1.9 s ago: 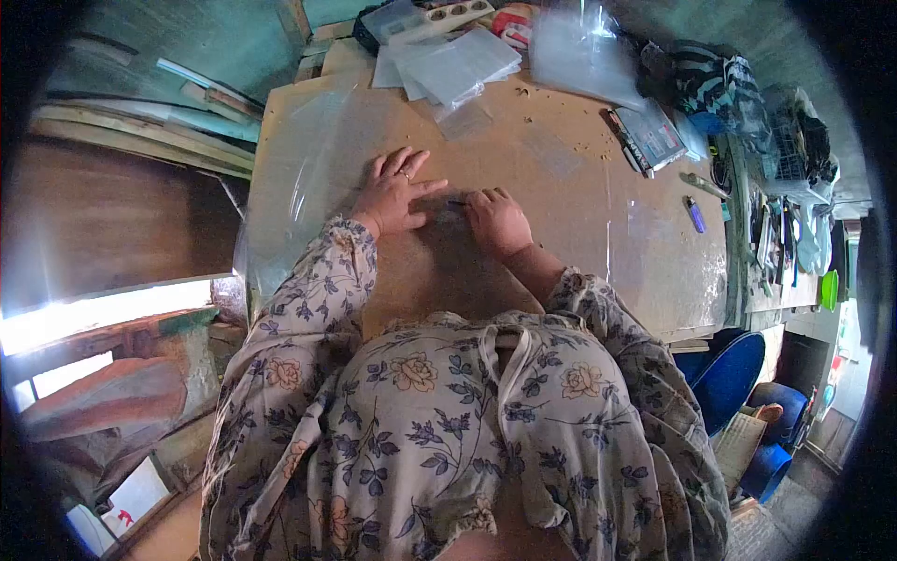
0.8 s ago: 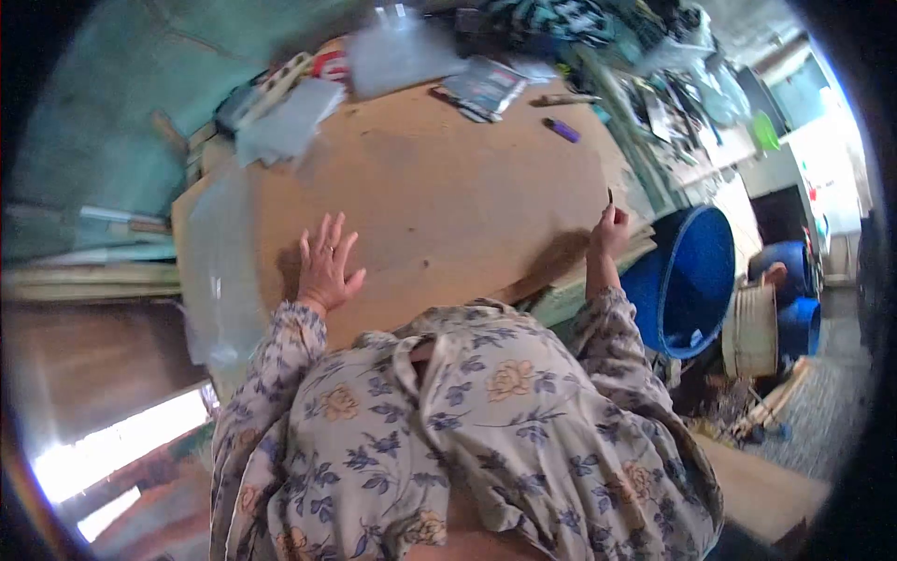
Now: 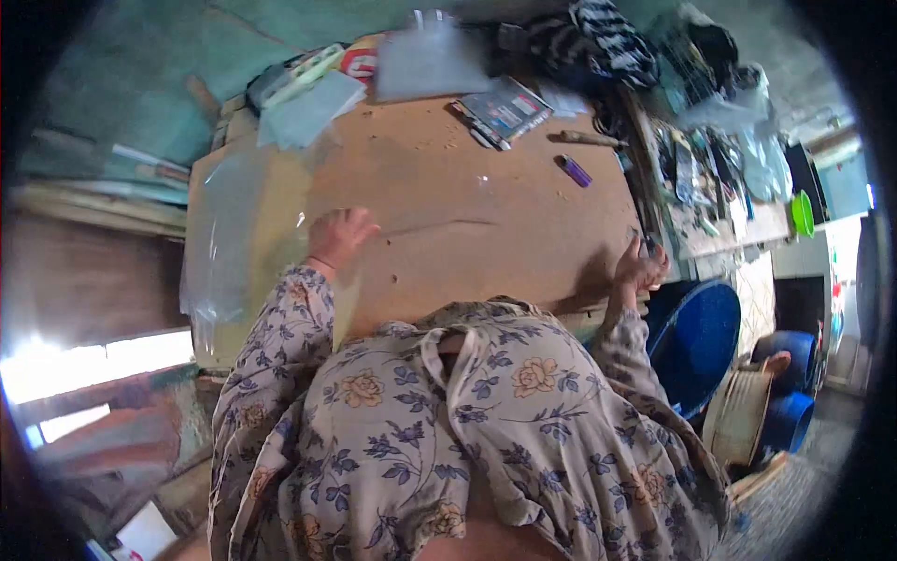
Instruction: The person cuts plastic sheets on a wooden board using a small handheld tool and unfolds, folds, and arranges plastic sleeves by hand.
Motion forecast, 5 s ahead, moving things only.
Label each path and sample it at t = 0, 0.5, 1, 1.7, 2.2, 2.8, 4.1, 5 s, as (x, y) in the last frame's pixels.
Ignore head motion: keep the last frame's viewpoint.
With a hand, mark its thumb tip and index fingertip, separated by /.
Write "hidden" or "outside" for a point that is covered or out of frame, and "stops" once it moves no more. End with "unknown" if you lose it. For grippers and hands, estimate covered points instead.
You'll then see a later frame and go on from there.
long clear plastic sleeve: (448, 231) (323, 268) (118, 194) (214, 243) (204, 250) stops
long clear plastic sleeve: hidden hidden hidden (300, 122) (292, 163) (327, 208) (363, 175) (412, 184)
left hand: (365, 224)/(358, 218) (311, 247)/(314, 239) (88, 239)/(89, 233) (237, 323)/(233, 319) (298, 262)/(288, 244) (312, 214)/(344, 203) (276, 130)/(269, 121) (365, 199)/(374, 199)
right hand: (635, 238)/(660, 246) (434, 241)/(431, 236) (185, 115)/(183, 110) (277, 196)/(262, 173) (312, 195)/(313, 187) (320, 226)/(328, 225) (579, 141)/(582, 137) (451, 229)/(448, 228)

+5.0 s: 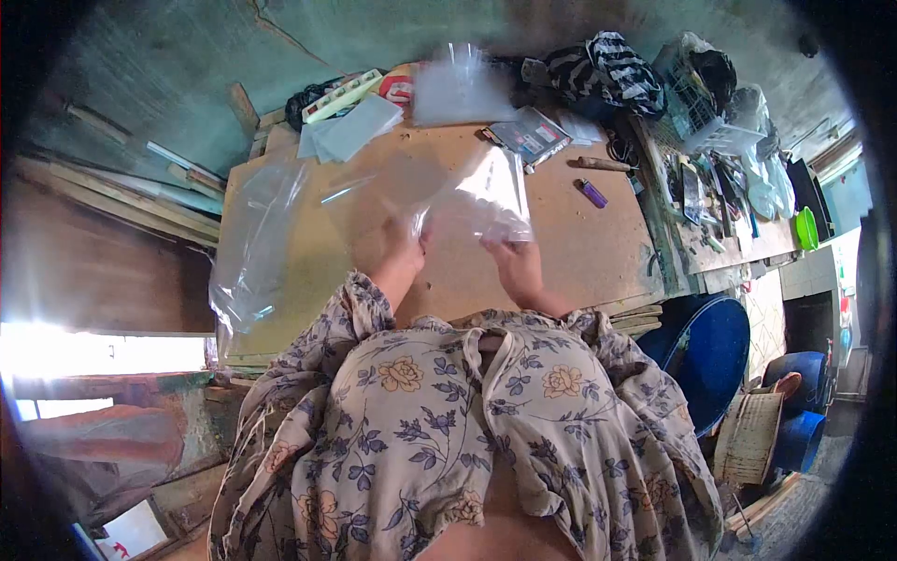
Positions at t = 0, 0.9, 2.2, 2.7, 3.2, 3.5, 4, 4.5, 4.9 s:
long clear plastic sleeve: (455, 196) (448, 202) (485, 234) (462, 247) (462, 246) (454, 242) (447, 234) (446, 237) (444, 246)
square clear plastic piece: (413, 171) (413, 171) (413, 171) (413, 171) (413, 171) (424, 174) (439, 80) hidden hidden
narrow clear plastic piece: (432, 172) (432, 172) (432, 172) (432, 172) (432, 172) (432, 172) (432, 172) (435, 168) (457, 134)
left hand: (411, 208)/(418, 209) (453, 177)/(440, 154) (419, 223)/(421, 230) (383, 219)/(374, 195) (413, 288)/(402, 251) (414, 294)/(401, 256) (415, 297)/(403, 258) (416, 296)/(404, 259) (392, 269)/(384, 234)
right hand: (488, 235)/(485, 234) (482, 205)/(496, 175) (554, 216)/(554, 201) (505, 302)/(501, 279) (516, 257)/(518, 237) (453, 185)/(454, 179) (476, 108)/(471, 113) (441, 174)/(448, 162) (471, 156)/(470, 155)

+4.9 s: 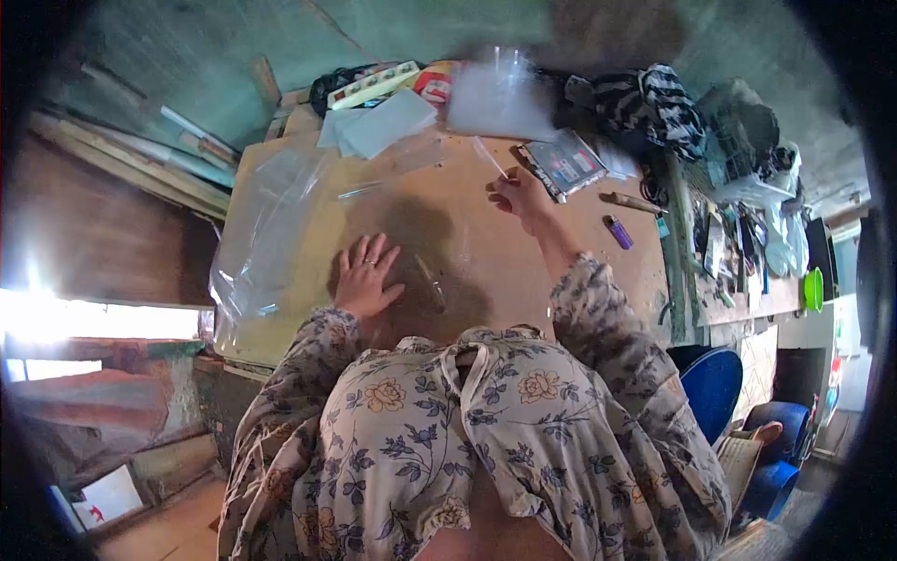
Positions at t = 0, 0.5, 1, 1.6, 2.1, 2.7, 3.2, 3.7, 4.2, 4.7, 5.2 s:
small dark cutting blade: (664, 311) (664, 311) (664, 311) (664, 311) (664, 311) (664, 311) (664, 311) (664, 311) (664, 311) (658, 310) (552, 276)
long clear plastic sleeve: (455, 273) (471, 271) (508, 292) (499, 266) (536, 277) (534, 277) (534, 280) (535, 281) (539, 280) (535, 278) (531, 278)
narrow clear plastic piece: (489, 158) (501, 219) (524, 257) hidden hidden hidden hidden hidden hidden hidden hidden
left hand: (398, 288)/(394, 250) (487, 232)/(484, 237) (510, 270)/(495, 272) (455, 226)/(452, 196) (520, 279)/(528, 250) (524, 268)/(529, 244) (521, 275)/(529, 248) stops
right hand: (498, 181)/(497, 179) (501, 251)/(515, 222) (546, 271)/(548, 254) (566, 265)/(554, 237) (549, 293)/(552, 271) (544, 295)/(551, 274) (546, 297)/(553, 277) (547, 299)/(554, 279) (624, 309)/(641, 302) (660, 313)/(659, 317) (554, 282)/(552, 280)

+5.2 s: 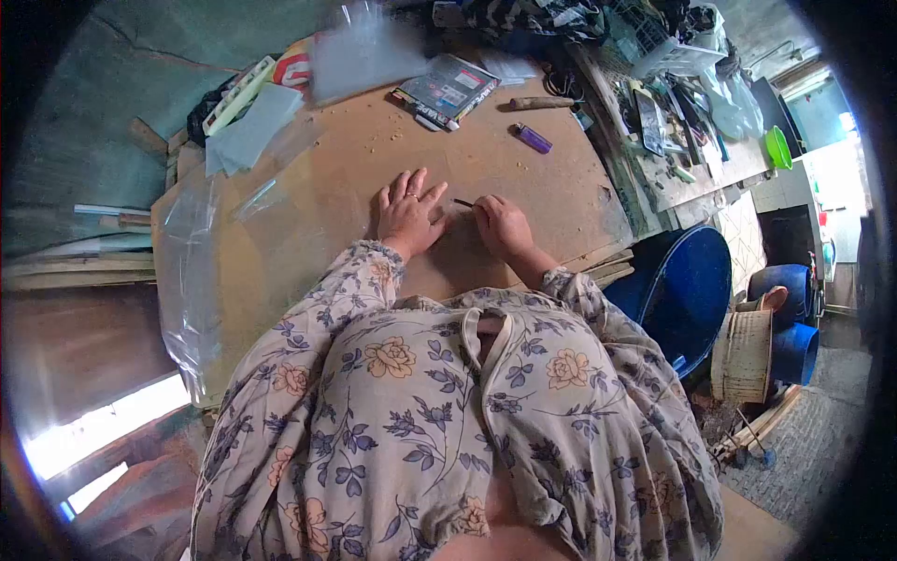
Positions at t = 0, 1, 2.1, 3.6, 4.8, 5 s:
small dark cutting blade: (465, 203) (467, 200) (530, 180) (422, 234) (416, 230) (397, 232)
long clear plastic sleeve: (455, 213) (456, 212) (422, 221) (352, 250) (329, 253) (329, 253)
left hand: (444, 216)/(442, 184) (443, 218)/(443, 184) (416, 246)/(408, 204) (318, 292)/(315, 264) (263, 279)/(262, 255) (264, 282)/(263, 256)
right hand: (480, 209)/(478, 208) (481, 207)/(481, 205) (536, 192)/(537, 190) (437, 242)/(438, 234) (432, 241)/(433, 229) unknown

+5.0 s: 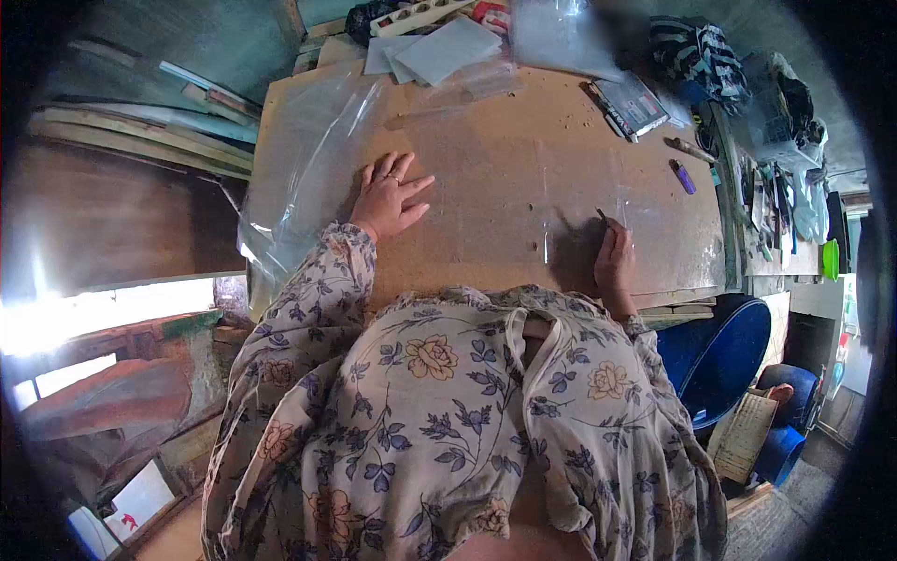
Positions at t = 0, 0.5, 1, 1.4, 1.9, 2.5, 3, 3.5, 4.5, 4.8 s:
small dark cutting blade: (590, 211) (551, 196) (446, 191) (446, 191) (444, 193) (442, 192) (575, 156) (711, 260) (727, 269) (727, 269)
long clear plastic sleeve: (512, 203) (506, 203) (506, 199) (504, 197) (507, 198) (507, 197) (504, 203) (548, 210) (549, 218) (566, 233)
left hand: (421, 206)/(429, 179) (420, 206)/(428, 179) (418, 207)/(428, 179) (420, 206)/(429, 178) (420, 208)/(429, 178) (415, 209)/(427, 178) (421, 208)/(428, 177) (428, 219)/(435, 190) (487, 201)/(485, 191) (498, 231)/(487, 213)

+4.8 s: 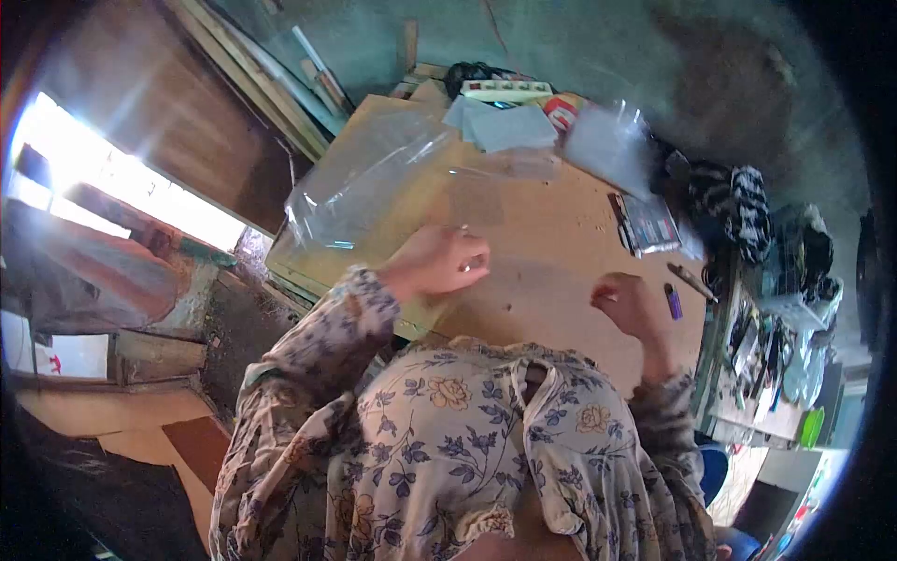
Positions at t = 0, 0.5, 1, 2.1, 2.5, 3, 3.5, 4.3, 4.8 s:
long clear plastic sleeve: (526, 280) (330, 117) (355, 181) stops
long clear plastic sleeve: (513, 128) (513, 128) (513, 128) (512, 211) (538, 239) (560, 278) (601, 222) (562, 227) (565, 233)
left hand: (482, 271)/(480, 255) (258, 96)/(256, 96) (305, 241)/(307, 231) (505, 227)/(498, 191) (557, 260)/(568, 231) (553, 205)/(548, 222) (594, 312)/(598, 254) (532, 204)/(527, 221) (559, 257)/(549, 258)
right hand: (595, 300)/(596, 295) (438, 68)/(442, 65) (436, 147)/(430, 142) (523, 215)/(515, 192) (552, 258)/(551, 251) (644, 242)/(643, 255) (653, 222)/(644, 233) (640, 250)/(643, 244) (596, 252)/(589, 255)

